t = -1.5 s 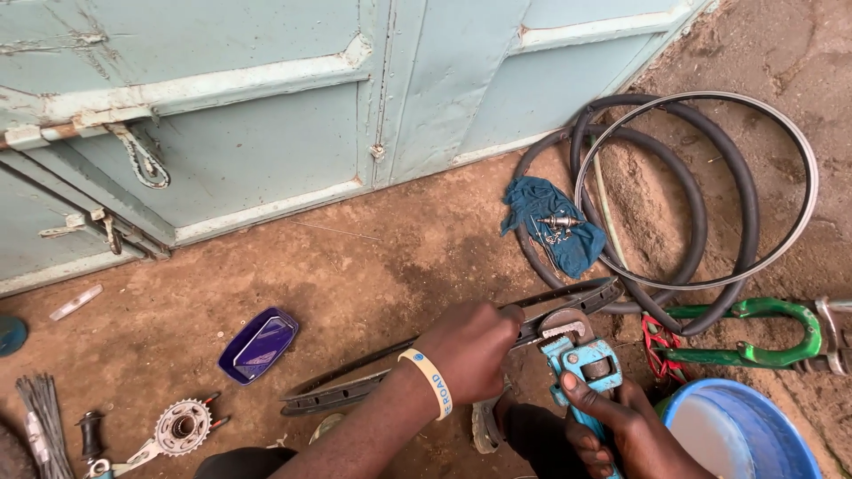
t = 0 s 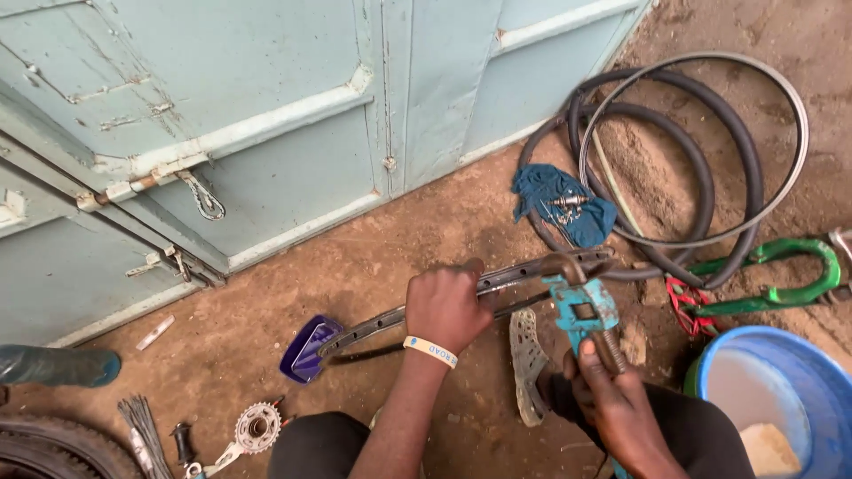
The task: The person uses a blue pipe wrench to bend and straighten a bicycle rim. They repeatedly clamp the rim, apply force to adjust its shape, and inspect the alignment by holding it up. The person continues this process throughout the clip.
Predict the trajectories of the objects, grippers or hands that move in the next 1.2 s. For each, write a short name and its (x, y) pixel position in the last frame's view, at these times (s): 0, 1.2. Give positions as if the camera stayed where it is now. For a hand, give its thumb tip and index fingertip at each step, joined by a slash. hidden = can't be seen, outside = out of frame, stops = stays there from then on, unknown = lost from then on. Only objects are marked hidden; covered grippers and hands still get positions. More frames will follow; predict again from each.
blue pipe wrench: (588, 330) (571, 336)
left hand: (479, 299)/(466, 297) (482, 316)/(481, 318)
right hand: (582, 346)/(569, 378) (566, 351)/(571, 401)

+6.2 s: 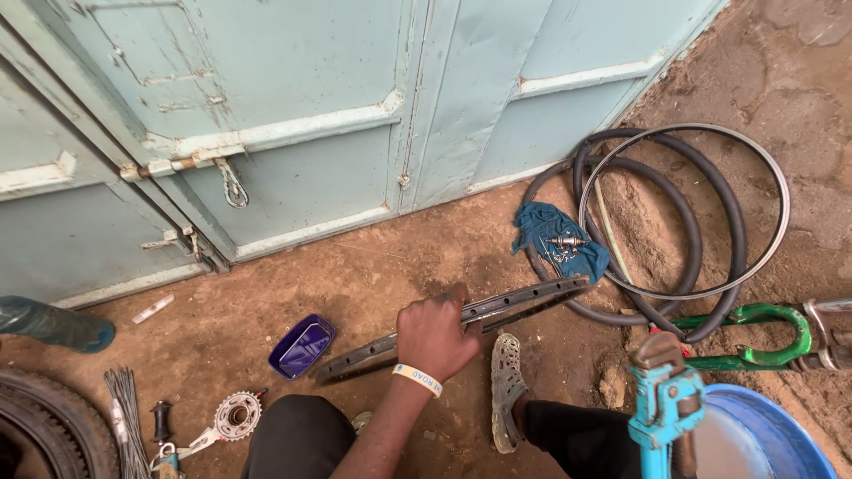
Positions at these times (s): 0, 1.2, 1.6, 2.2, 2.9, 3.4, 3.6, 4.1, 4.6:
black bicycle rim: (453, 329) (464, 340) (498, 341) (518, 340) (601, 389) (505, 380) (474, 365) (469, 281) (453, 242)
blue pipe wrench: hidden hidden hidden hidden outside (647, 414) (615, 385) (594, 324) (564, 264)
left hand: (476, 329)/(460, 318) (512, 338)/(483, 305) (580, 385)/(543, 351) (594, 471)/(549, 420) outside (534, 431)/(504, 392) (433, 381)/(426, 383) (371, 287)/(363, 297) (378, 247)/(370, 257)

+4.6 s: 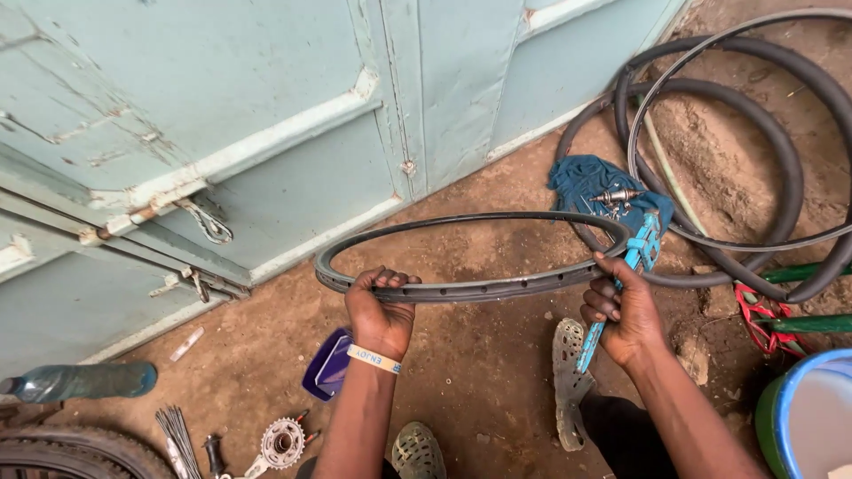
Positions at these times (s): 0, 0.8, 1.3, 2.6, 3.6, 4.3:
black bicycle rim: (473, 257) (468, 261) (462, 265) (468, 259) (481, 260) (647, 253)
blue pipe wrench: (626, 273) (615, 276) (608, 279) (624, 266) (634, 290) (849, 453)
left hand: (383, 271)/(376, 284) (377, 273)/(368, 286) (372, 278)/(364, 289) (367, 254)/(366, 265) (385, 289)/(380, 298) (482, 309)/(474, 309)
right hand: (597, 257)/(610, 275) (581, 256)/(600, 271) (576, 259)/(593, 272) (593, 239)/(603, 270) (627, 248)/(615, 281) (773, 405)/(770, 451)

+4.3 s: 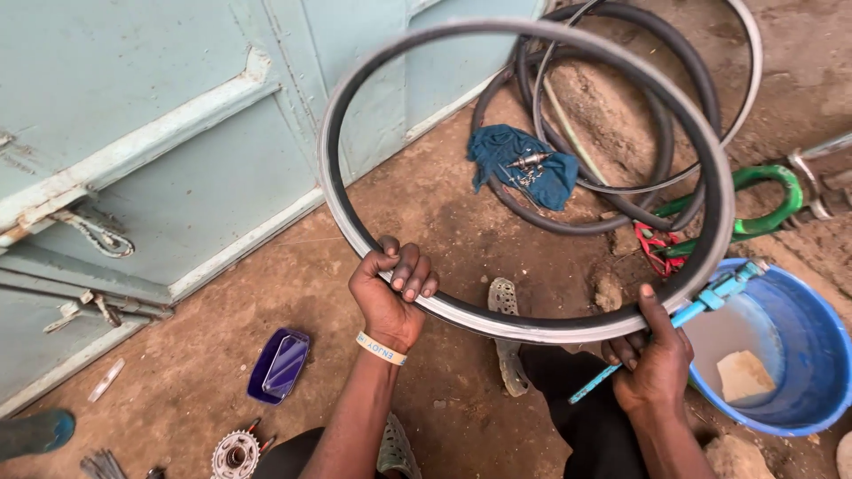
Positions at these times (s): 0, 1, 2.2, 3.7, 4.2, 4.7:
black bicycle rim: (526, 182) (544, 101) (661, 129) (386, 301) (416, 299) (416, 319)
blue pipe wrench: (692, 309) (731, 293) outside hidden (498, 346) (562, 344)
left hand: (397, 260)/(389, 261) (365, 208)/(359, 249) (403, 219)/(399, 238) (386, 229)/(419, 251) (404, 346)/(386, 311) (423, 292)/(393, 298)
right hand: (640, 289)/(643, 324) (644, 272)/(659, 322) (796, 288)/(784, 338) unknown

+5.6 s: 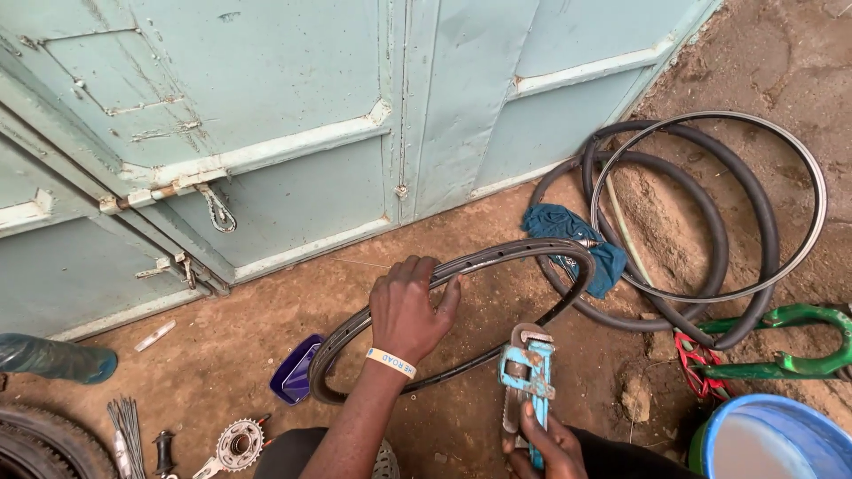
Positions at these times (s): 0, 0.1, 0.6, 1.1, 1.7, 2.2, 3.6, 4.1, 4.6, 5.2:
black bicycle rim: (453, 319) (450, 320) (454, 325) (490, 360) (496, 349) (462, 343) (456, 339) (473, 345) stops
blue pipe wrench: (528, 386) (536, 388) (546, 399) (590, 399) (625, 437) (590, 386) (550, 379) (546, 392) (557, 391) (544, 391)
left hand: (455, 280)/(434, 276) (452, 276)/(433, 276) (457, 287)/(449, 305) (536, 332)/(491, 324) (516, 360)/(500, 377) (493, 326)/(470, 311) (508, 331)/(479, 318) (491, 357)/(483, 338) (481, 365)/(491, 332) (484, 356)/(474, 355)
right hand: (527, 405)/(510, 401) (533, 408)/(518, 399) (550, 417)/(545, 409) (583, 404)/(574, 414) (666, 427)/(564, 415) (576, 385)/(589, 381) (525, 368)/(538, 356) (513, 386)/(527, 416) (524, 387)/(545, 415) (516, 379)/(527, 403)

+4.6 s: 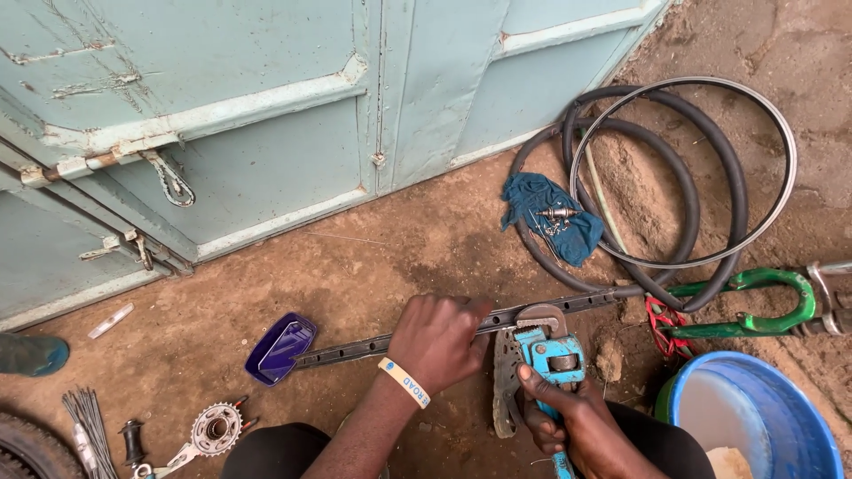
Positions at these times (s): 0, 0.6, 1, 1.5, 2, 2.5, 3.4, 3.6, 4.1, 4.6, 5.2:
blue pipe wrench: (551, 370) (538, 370) (544, 365) (544, 360) (557, 362) (552, 363) (565, 350) (566, 345) (571, 332) (569, 330) (595, 353)
left hand: (471, 344)/(481, 311) (474, 335)/(463, 334) (477, 331)/(468, 328) (475, 328)/(464, 331) (486, 340)/(466, 338) (486, 343)/(470, 339) (473, 336)/(475, 335) (464, 330)/(485, 318) (466, 326)/(490, 301) (485, 319)/(488, 319) (472, 317)/(477, 312)
right hand: (517, 367)/(539, 394) (509, 359)/(520, 383) (545, 359)/(538, 359) (543, 351)/(534, 358) (535, 366)/(547, 406) (531, 364)/(523, 393) (538, 357)/(568, 384) (538, 354)/(567, 381) (548, 343)/(591, 363) (546, 336)/(569, 369) (573, 353)/(578, 370)

